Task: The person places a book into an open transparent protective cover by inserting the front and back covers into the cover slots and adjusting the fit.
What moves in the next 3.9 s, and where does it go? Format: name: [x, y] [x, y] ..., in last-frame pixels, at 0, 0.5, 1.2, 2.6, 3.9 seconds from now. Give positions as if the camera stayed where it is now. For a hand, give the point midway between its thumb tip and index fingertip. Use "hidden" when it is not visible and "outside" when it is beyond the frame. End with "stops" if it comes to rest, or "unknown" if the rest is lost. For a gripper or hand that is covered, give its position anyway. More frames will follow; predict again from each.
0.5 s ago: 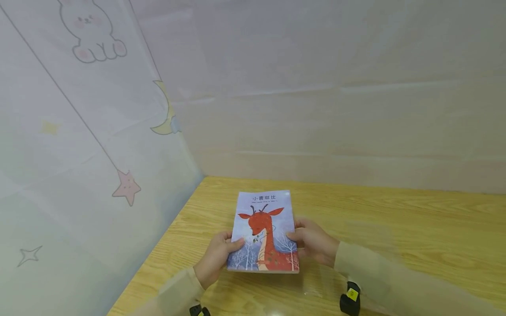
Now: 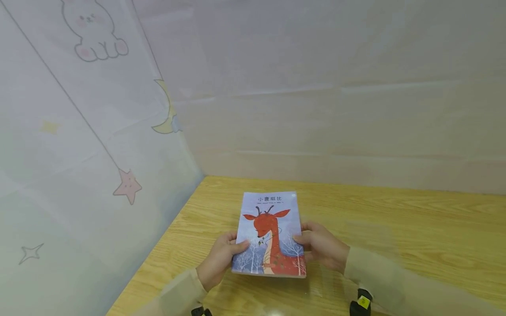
paperback book with red deer cover: [270, 233] [276, 239] [289, 245] [310, 252] [332, 256]
left hand: [255, 240] [261, 247] [273, 251] [292, 259] [313, 260]
right hand: [298, 234] [307, 241] [318, 248] [342, 254] [364, 260]

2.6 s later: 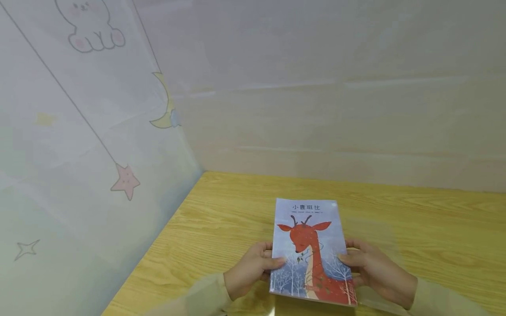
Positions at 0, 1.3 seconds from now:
paperback book with red deer cover: [311, 249] [332, 253]
left hand: [292, 256] [314, 258]
right hand: [342, 252] [365, 257]

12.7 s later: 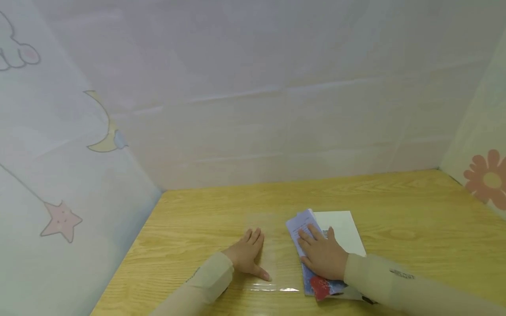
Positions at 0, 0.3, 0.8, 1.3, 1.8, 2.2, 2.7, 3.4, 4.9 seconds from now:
right hand: [305, 252] [299, 252] [293, 252] [290, 251] [294, 249] [292, 251] [288, 253] [284, 253] [283, 249]

